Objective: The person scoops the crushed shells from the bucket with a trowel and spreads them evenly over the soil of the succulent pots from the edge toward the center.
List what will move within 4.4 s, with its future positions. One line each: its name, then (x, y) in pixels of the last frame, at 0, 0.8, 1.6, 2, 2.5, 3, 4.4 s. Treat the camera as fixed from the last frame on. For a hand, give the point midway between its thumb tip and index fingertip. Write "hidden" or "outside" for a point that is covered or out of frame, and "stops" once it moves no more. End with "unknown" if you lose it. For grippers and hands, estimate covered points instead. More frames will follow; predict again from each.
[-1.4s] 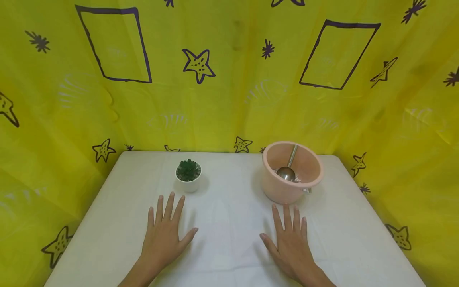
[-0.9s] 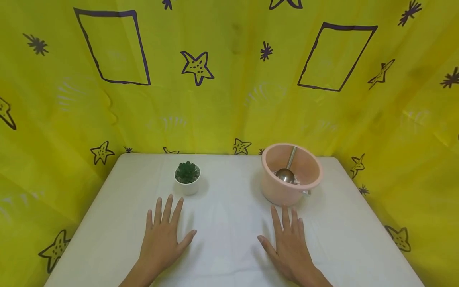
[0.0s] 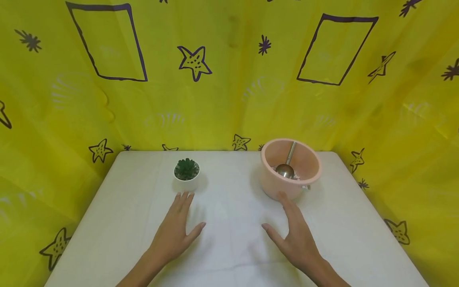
left hand: (201, 209) (221, 193) (235, 175) (243, 170) (257, 168) (265, 166) (275, 164)
right hand: (276, 209) (293, 185) (306, 159) (307, 154) (304, 150) (299, 151) (294, 152)

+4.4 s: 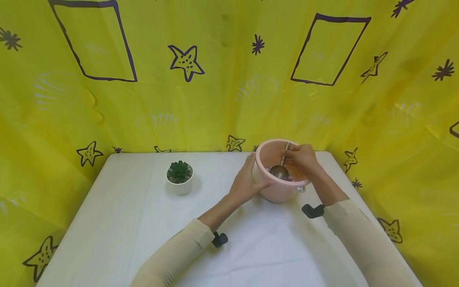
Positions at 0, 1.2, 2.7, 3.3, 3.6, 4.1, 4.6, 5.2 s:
metal scoop trowel: (280, 169) (280, 170) (283, 159) (281, 159) (281, 160) (278, 165) (276, 166) (275, 167)
right hand: (288, 153) (289, 147) (299, 137) (297, 140) (298, 140) (296, 146) (295, 150) (292, 150)

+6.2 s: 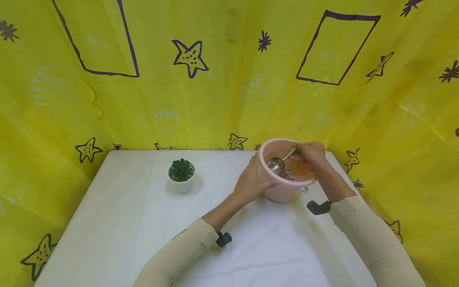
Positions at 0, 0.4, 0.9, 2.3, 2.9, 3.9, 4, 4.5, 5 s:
metal scoop trowel: (278, 164) (278, 163) (279, 162) (282, 159) (283, 157) (290, 153) (291, 153) (295, 151) (296, 151)
right hand: (298, 146) (299, 144) (301, 144) (307, 143) (310, 142) (319, 143) (319, 143) (323, 144) (325, 144)

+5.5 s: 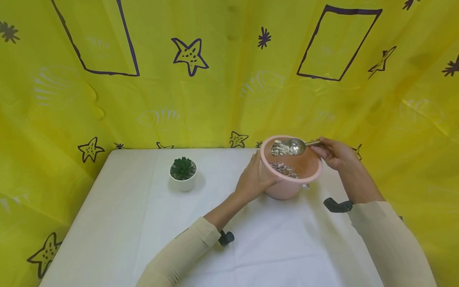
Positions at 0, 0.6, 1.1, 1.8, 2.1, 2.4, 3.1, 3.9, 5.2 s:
metal scoop trowel: (293, 147) (289, 145) (290, 147) (273, 139) (261, 135) (248, 135) (221, 143) (210, 149) (212, 152)
left hand: (276, 162) (266, 166) (237, 158) (197, 156) (189, 160) (184, 165) (183, 171) stops
right hand: (323, 138) (318, 135) (318, 137) (302, 127) (288, 124) (275, 123) (247, 128) (235, 134) (236, 135)

